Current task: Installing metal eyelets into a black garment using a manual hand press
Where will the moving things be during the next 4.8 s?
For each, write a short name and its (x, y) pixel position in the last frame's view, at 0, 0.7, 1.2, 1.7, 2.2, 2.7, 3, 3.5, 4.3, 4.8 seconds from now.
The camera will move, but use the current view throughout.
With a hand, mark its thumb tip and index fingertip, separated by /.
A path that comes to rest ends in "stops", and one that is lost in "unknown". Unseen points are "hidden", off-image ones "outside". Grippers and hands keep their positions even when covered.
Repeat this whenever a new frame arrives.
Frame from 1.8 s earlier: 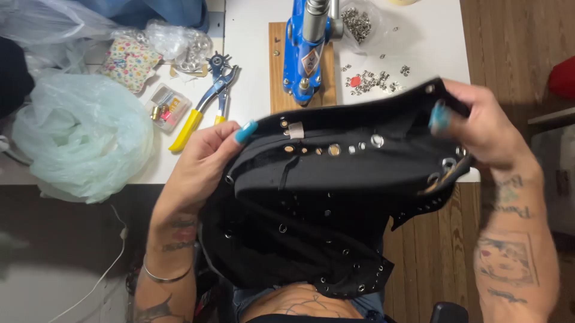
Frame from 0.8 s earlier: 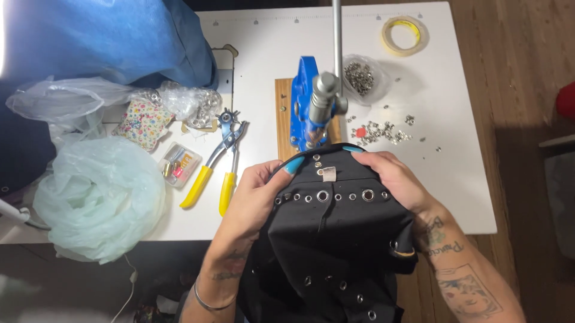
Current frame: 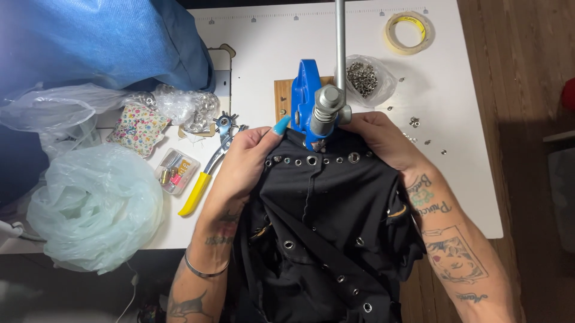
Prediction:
black garment with metal eyelets: (325, 226) (327, 215) (322, 211) (320, 213) (326, 218) (328, 218) (331, 220) stops
left hand: (288, 131)/(286, 150) (270, 106)/(272, 129) (269, 112)/(269, 136) (272, 115)/(265, 135) (273, 120)/(268, 133) (275, 115)/(268, 133) (275, 116)/(267, 134) (276, 116)/(268, 135) (278, 115)/(267, 141) (277, 115)/(266, 141)
right hand: (339, 118)/(338, 132) (334, 153)/(331, 156) (328, 128)/(334, 142) (332, 133)/(340, 143) (437, 139)/(451, 137) (396, 168)/(416, 136) (412, 191)/(430, 159) (420, 206)/(438, 174) (437, 238)/(446, 221) (438, 236)/(445, 221)

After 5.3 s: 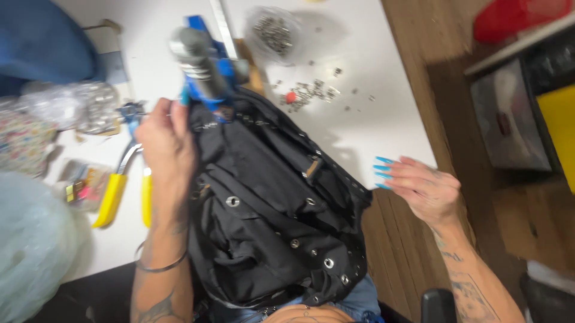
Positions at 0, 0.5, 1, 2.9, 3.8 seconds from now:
black garment with metal eyelets: (274, 199) (261, 197) (250, 197) (263, 201) (266, 204)
silver lever of the blue hand press: (225, 29) (225, 29) (225, 29) (231, 107) outside
left hand: (176, 100)/(179, 115) (176, 97)/(179, 116) (173, 97)/(177, 121) (174, 100)/(174, 126) (167, 92)/(176, 119)
right hand: (385, 182)/(388, 185) (250, 128)/(257, 126) (234, 121)/(238, 118) (311, 266)/(409, 223) outside

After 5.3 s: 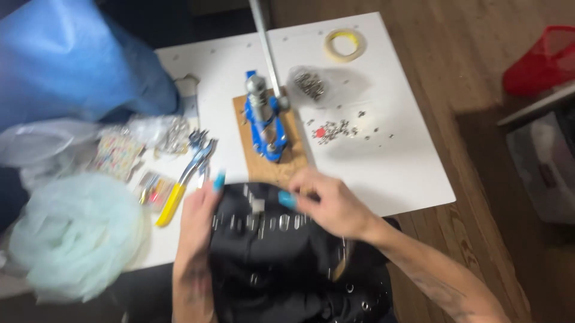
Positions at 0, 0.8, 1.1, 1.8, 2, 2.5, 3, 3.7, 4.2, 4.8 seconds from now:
black garment with metal eyelets: (296, 253) (285, 270) (280, 271) (283, 266) (289, 252) (291, 237) (290, 222) (283, 214) (294, 216) (298, 213)
left hand: (218, 189)/(224, 204) (232, 202)/(231, 222) (228, 203)/(229, 222) (242, 197)/(245, 219) (247, 168)/(248, 194) (241, 150)/(247, 166) (238, 116)/(245, 138) (238, 114)/(241, 137) (239, 119)/(245, 135) (242, 116)/(242, 141)
right hand: (286, 196)/(286, 189) (345, 140)/(352, 146) (278, 148)/(280, 140) (274, 217)/(270, 193) (297, 171)/(284, 174) (279, 135)/(277, 149) (275, 108)/(275, 115) (269, 119)/(264, 124) (308, 106)/(312, 99) (356, 157)/(356, 138)

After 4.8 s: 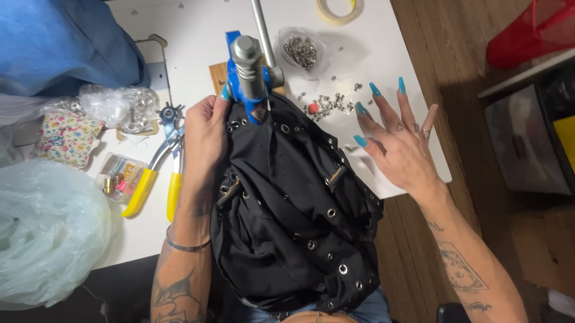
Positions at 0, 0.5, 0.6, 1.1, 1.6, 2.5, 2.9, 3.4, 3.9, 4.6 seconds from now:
black garment with metal eyelets: (295, 202) (295, 206) (295, 205) (289, 207) (284, 208) (281, 211) (284, 214) stops
left hand: (227, 91)/(227, 120) (225, 92)/(228, 122) (226, 93)/(229, 122) (223, 94)/(229, 118) (222, 96)/(229, 117) stops
right hand: (360, 139)/(359, 117) (370, 165)/(370, 141) (375, 180)/(371, 155) (390, 205)/(387, 198) (387, 203)/(386, 200) (255, 123)/(257, 125) (253, 129)/(258, 131) (250, 143)/(246, 130) (251, 140)/(249, 127) (251, 141)/(248, 132)

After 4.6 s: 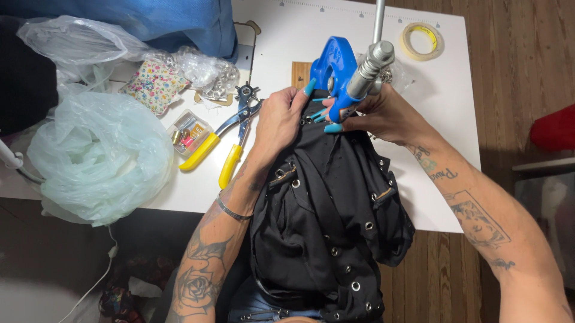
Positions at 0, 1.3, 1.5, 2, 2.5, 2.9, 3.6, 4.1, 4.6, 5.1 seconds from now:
black garment with metal eyelets: (325, 208) (330, 208) (327, 210) (326, 205) (330, 212) (332, 217) (334, 215) (336, 219) (329, 246) (359, 275)
silver lever of the blue hand press: (379, 22) (386, 13) (418, 38) (482, 158) (387, 28) (382, 38) (381, 46) stops
left hand: (308, 87)/(301, 113) (308, 84)/(293, 113) (307, 86)/(292, 113) (309, 87)/(296, 111) (310, 87)/(297, 113) (311, 93)/(294, 119) (305, 89)/(302, 116) (293, 99)/(295, 115) (264, 152)/(264, 172) (317, 243)/(300, 264)
right hand: (330, 130)/(331, 122) outside outside (568, 299)/(485, 291) (408, 7)/(407, 22) outside (360, 150)/(372, 129) (373, 134)/(373, 126) (343, 183)/(341, 188) (443, 152)/(466, 157)

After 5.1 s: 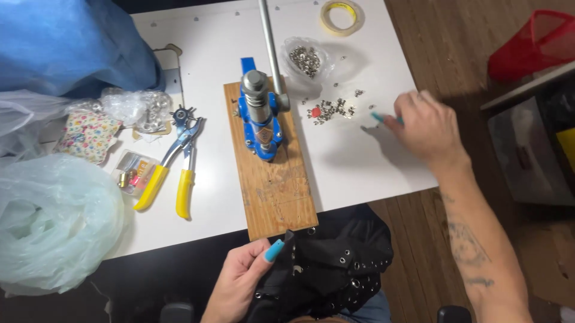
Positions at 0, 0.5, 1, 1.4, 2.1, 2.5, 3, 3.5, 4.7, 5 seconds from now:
black garment with metal eyelets: (322, 265) (317, 265) (305, 277) (310, 292) (293, 240) (287, 221) (280, 208) (276, 211) (290, 208) (289, 205)
small silver eyelet: (374, 120) (361, 123) (250, 152) (253, 154) hidden hidden hidden hidden hidden hidden
left hand: (274, 246)/(263, 271) (272, 245)/(259, 272) (261, 261)/(246, 288) (271, 264)/(265, 285) (217, 164)/(223, 175) (214, 133)/(216, 144) (201, 106)/(206, 121) (208, 111)/(213, 125) (215, 111)/(216, 126) (216, 111)/(216, 126)
right hand: (377, 120)/(402, 118) (363, 123)/(372, 118) (259, 146)/(259, 139) (295, 241)/(275, 214) (302, 143)/(298, 156) (295, 112)/(290, 123) (287, 85)/(281, 93) (286, 98)/(289, 102) (366, 151)/(359, 135) (384, 171)/(384, 151)

